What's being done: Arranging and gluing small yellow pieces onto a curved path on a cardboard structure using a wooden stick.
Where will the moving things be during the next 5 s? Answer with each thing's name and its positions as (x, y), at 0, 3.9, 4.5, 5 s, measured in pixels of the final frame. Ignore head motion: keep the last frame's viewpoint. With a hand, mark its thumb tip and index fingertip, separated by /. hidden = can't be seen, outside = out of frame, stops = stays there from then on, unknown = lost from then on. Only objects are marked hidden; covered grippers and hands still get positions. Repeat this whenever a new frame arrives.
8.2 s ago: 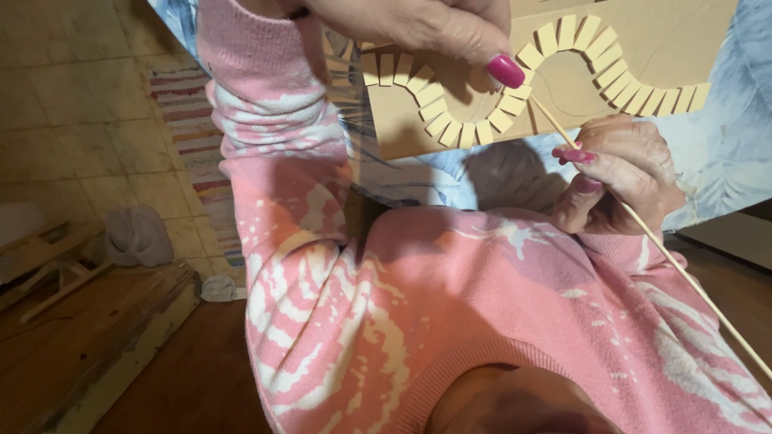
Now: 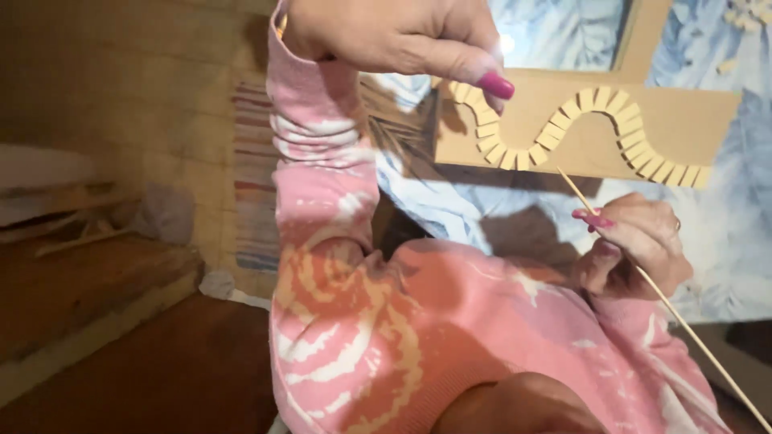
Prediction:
long thin wooden stick: (661, 295) (748, 301) (738, 290) (711, 313)
right hand: (604, 233)/(606, 217) (689, 248)/(674, 233) (679, 247)/(670, 228) (670, 300)/(661, 264)

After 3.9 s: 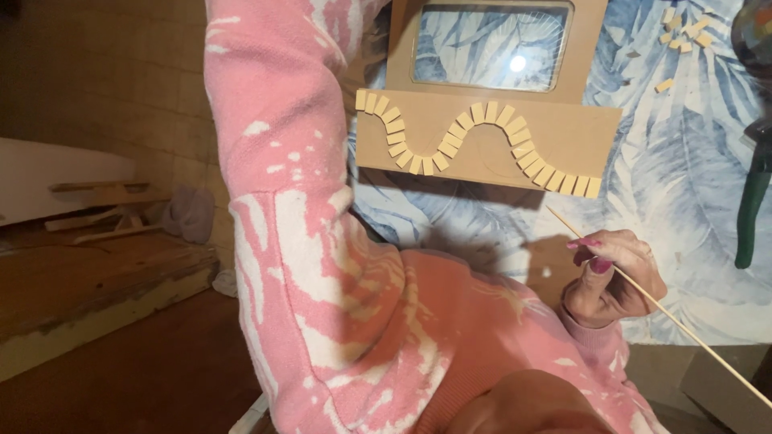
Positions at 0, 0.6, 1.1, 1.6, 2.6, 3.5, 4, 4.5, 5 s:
long thin wooden stick: (659, 306) (648, 295) (605, 308) (574, 277) (541, 292) (536, 270) (526, 269) (529, 278) (526, 277)
right hand: (602, 254)/(595, 242) (593, 252)/(590, 237) (569, 295)/(569, 265) (513, 221)/(509, 204) (495, 220)/(492, 209) (489, 222)/(486, 210) (473, 218)/(471, 203) stops

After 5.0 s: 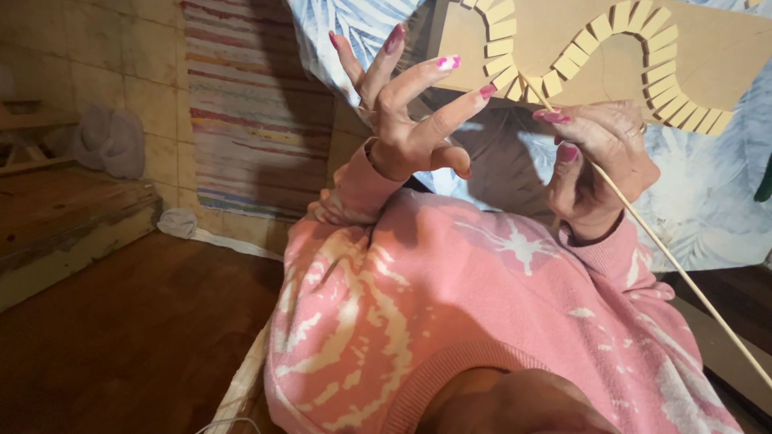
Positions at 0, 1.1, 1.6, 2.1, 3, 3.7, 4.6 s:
left hand: (468, 178)/(486, 95) (476, 197)/(502, 118) (486, 184)/(505, 105) (487, 181)/(503, 108) (486, 177)/(505, 108) (469, 162)/(474, 79) (469, 155)/(477, 77)
right hand: (564, 133)/(558, 117) (585, 140)/(579, 117) (576, 140)/(570, 121) (576, 140)/(572, 121) (574, 140)/(571, 121) (571, 132)/(570, 110) (564, 132)/(559, 111)

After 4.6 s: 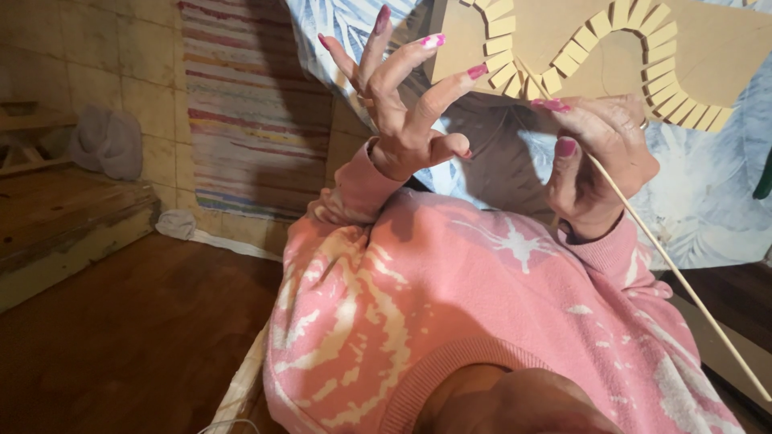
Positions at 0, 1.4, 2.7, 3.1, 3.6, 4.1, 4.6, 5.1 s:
long thin wooden stick: (635, 215) (677, 207) hidden outside outside outside outside (713, 116)
left hand: (467, 151)/(475, 72) (456, 174)/(463, 95) (523, 195)/(522, 99) (546, 206)/(537, 121) (615, 190)/(580, 110) (561, 170)/(509, 110) (494, 147)/(458, 76) (446, 111)/(437, 26)
right hand: (563, 126)/(558, 106) (610, 143)/(598, 114) (712, 119)/(725, 107) outside/(734, 115) outside outside outside (625, 65)/(623, 38)

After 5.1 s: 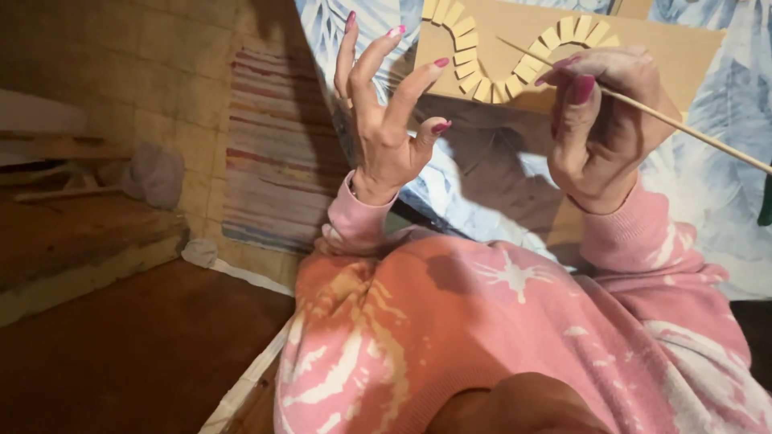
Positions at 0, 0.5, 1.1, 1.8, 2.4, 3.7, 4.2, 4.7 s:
long thin wooden stick: (657, 115) (616, 127) (610, 124) (605, 124) (607, 125) (604, 127) (607, 130) (610, 125)
right hand: (583, 79)/(580, 61) (560, 83)/(543, 62) (557, 83)/(544, 54) (556, 85)/(539, 60) (558, 87)/(541, 64) (550, 88)/(533, 63) (553, 90)/(535, 68) (564, 89)/(548, 66)

